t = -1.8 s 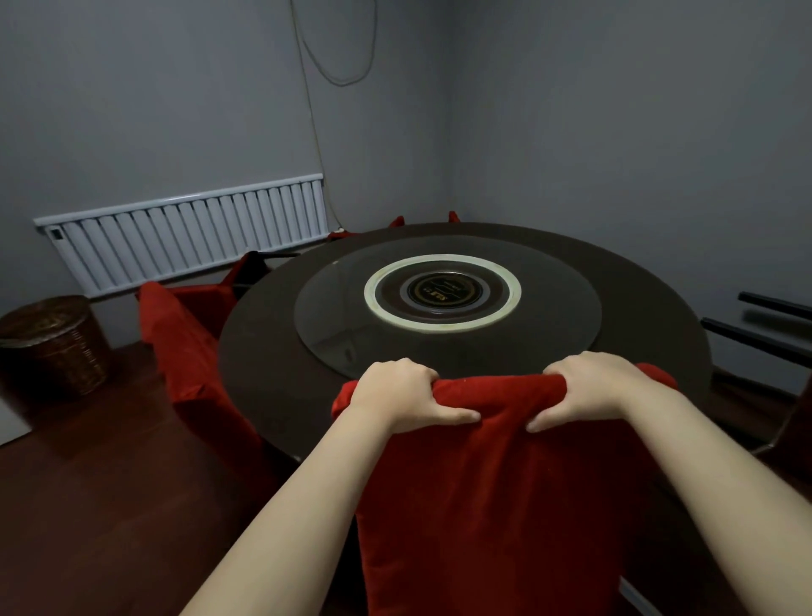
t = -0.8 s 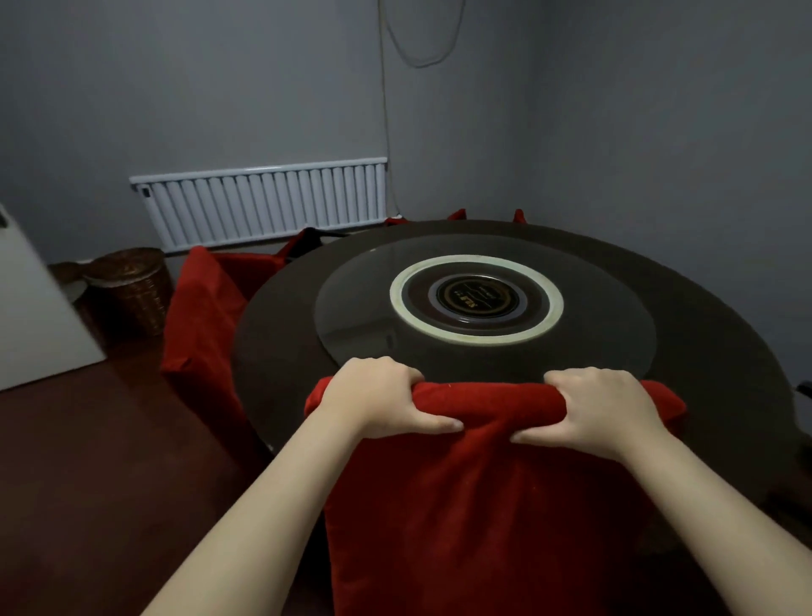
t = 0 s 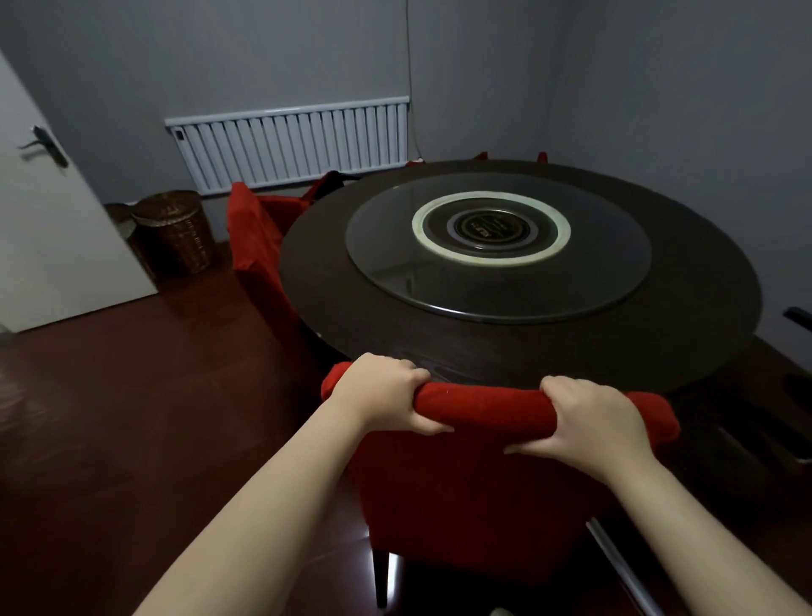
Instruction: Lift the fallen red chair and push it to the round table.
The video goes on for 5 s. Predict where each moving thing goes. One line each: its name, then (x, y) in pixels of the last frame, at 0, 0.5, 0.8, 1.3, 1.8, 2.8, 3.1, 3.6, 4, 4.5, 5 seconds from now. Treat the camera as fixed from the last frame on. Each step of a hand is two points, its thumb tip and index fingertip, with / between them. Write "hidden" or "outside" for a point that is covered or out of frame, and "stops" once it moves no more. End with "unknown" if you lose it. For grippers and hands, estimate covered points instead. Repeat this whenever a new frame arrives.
red covered chair: (482, 489) (515, 474) (531, 475) (520, 504) (513, 509) (500, 428) (483, 447) (496, 445) (488, 453) (508, 462) (508, 462)
left hand: (452, 426)/(420, 386) (495, 437)/(450, 409) (510, 436)/(464, 410) (480, 473)/(439, 443) (460, 483)/(427, 450) (470, 393)/(435, 371) (455, 412)/(420, 387) (471, 407)/(435, 386) (462, 419)/(427, 396) (482, 358)/(462, 345) (410, 471)/(480, 330)
right hand: (503, 450)/(550, 412) (545, 443)/(592, 418) (560, 445)/(606, 415) (534, 482)/(588, 464) (520, 499)/(568, 476) (514, 403)/(562, 387) (497, 423)/(546, 412) (513, 416)/(560, 402) (503, 428)/(550, 415) (558, 362)/(541, 340) outside

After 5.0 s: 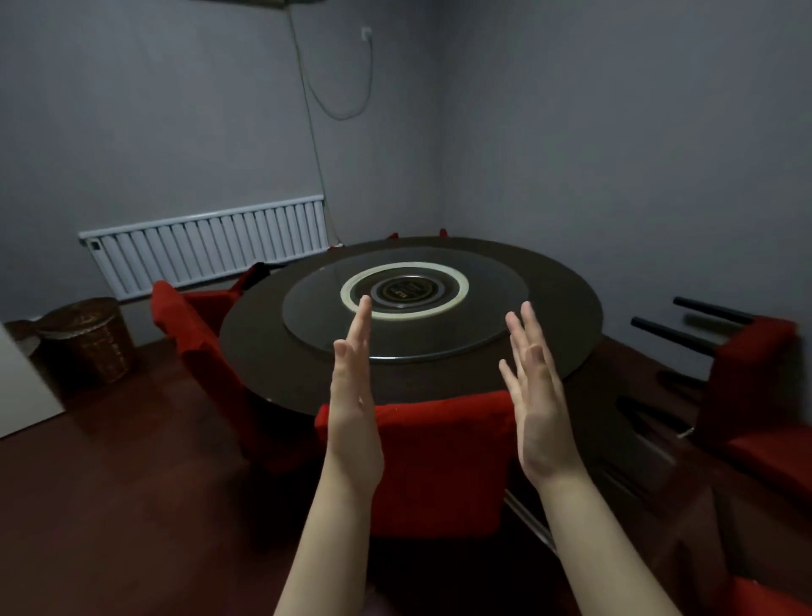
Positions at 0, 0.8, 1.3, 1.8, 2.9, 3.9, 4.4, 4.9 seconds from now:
red covered chair: (768, 599) (768, 599) (768, 599) (768, 599) outside outside (797, 577) (808, 520)
left hand: (350, 341)/(374, 304) (638, 270)/(640, 246) unknown
right hand: (527, 342)/(521, 302) outside unknown

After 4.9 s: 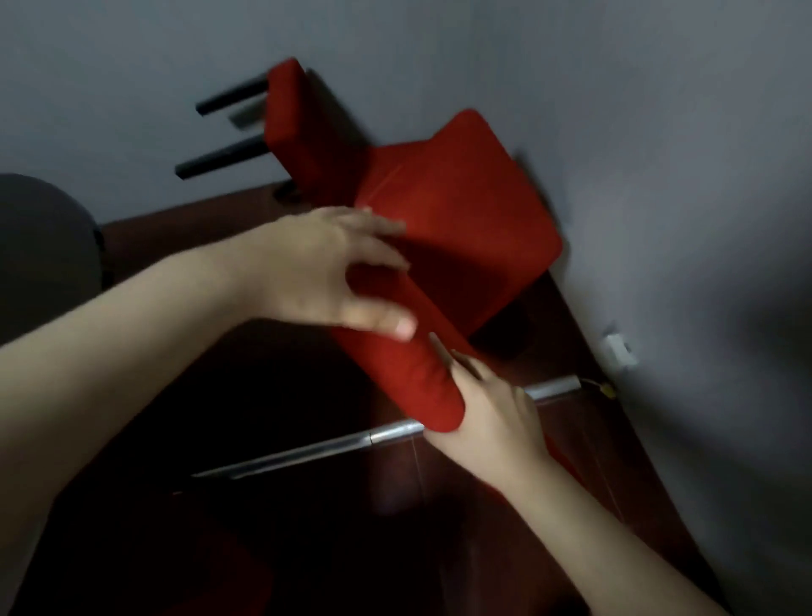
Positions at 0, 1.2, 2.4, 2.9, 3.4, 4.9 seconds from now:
red covered chair: (425, 279) (347, 169) (240, 255) (238, 221) (226, 225) (281, 215)
left hand: (421, 332)/(419, 265) (263, 157)/(262, 125) (217, 278)/(194, 255) unknown
right hand: (417, 440)/(425, 339) (359, 235)/(401, 188) (348, 231)/(317, 186) (302, 199)/(275, 155) (307, 193)/(278, 152) (357, 138)/(326, 96)

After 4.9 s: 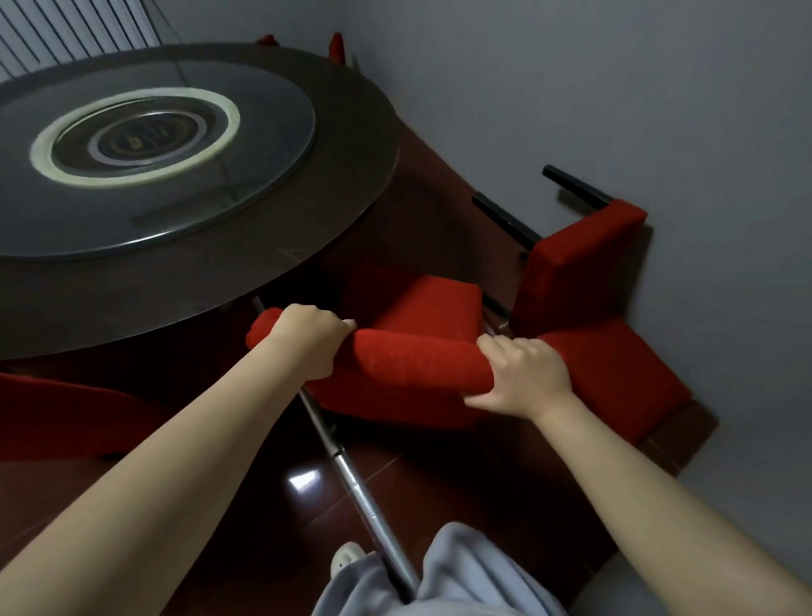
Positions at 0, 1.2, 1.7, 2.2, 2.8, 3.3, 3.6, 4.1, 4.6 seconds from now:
red covered chair: (406, 349) hidden (420, 386) (403, 406) (383, 436) (387, 415) (374, 369) (320, 293) (318, 287)

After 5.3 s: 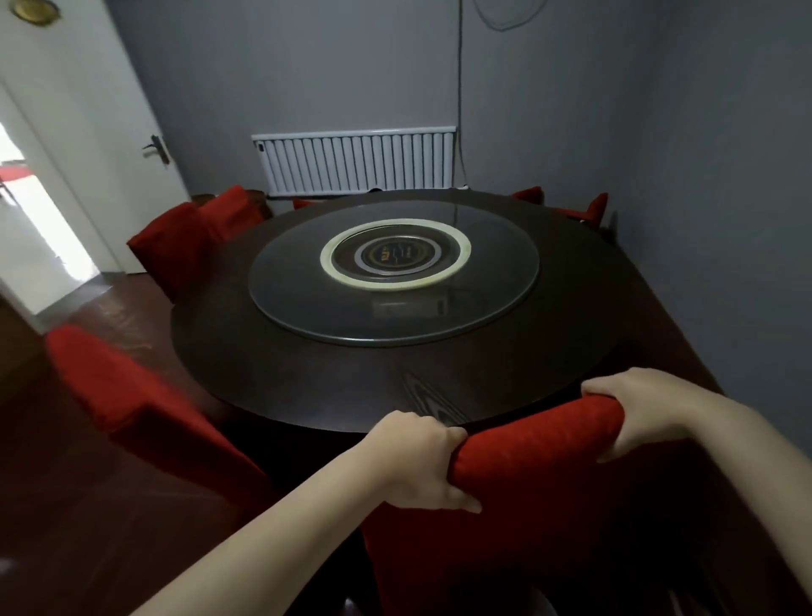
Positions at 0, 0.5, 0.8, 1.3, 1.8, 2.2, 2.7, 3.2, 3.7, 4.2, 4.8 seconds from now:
red covered chair: (507, 514) (564, 462) (577, 480) (588, 480) (620, 525) (636, 577) hidden hidden hidden hidden hidden
left hand: (479, 506)/(450, 451) (517, 445)/(475, 400) (532, 465)/(483, 410) (555, 475)/(504, 432) (558, 547)/(505, 494) outside/(530, 537) unknown
right hand: (600, 466)/(588, 424) (608, 402)/(584, 367) (617, 418)/(602, 378) (635, 423)/(624, 379) (652, 496)/(648, 439) (680, 549)/(639, 461) outside unknown

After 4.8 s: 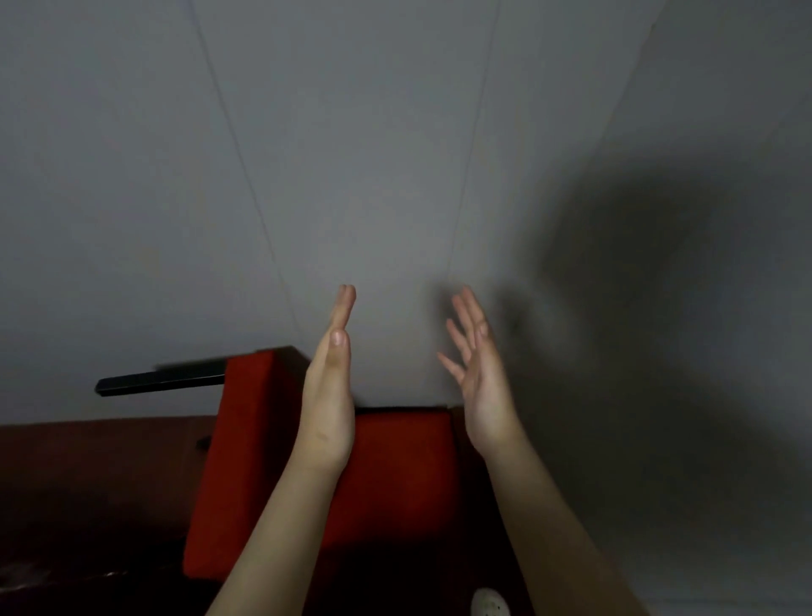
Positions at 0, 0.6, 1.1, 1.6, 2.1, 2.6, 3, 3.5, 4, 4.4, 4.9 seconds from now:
red covered chair: (285, 476) (285, 476) (285, 476) (336, 496) (341, 494) (344, 493) (342, 496) (303, 481) (176, 455) (110, 433) (68, 444)
left hand: (348, 325)/(352, 287) (452, 381)/(440, 360) (439, 487)/(424, 466) (422, 506)/(412, 488) (420, 506)/(410, 487) (420, 508)/(410, 489) (419, 506)/(409, 487) (404, 484)/(392, 463) (311, 410)/(286, 403) (137, 408)/(105, 422) (85, 419)/outside
right hand: (473, 326)/(455, 290) (496, 362)/(492, 348) (463, 464)/(470, 449) (442, 497)/(451, 479) (445, 485)/(457, 488) (465, 487)/(465, 487) (467, 476)/(457, 485) (465, 461)/(456, 477) (338, 401)/(327, 420) (161, 398)/(168, 366) (109, 357)/(18, 347)

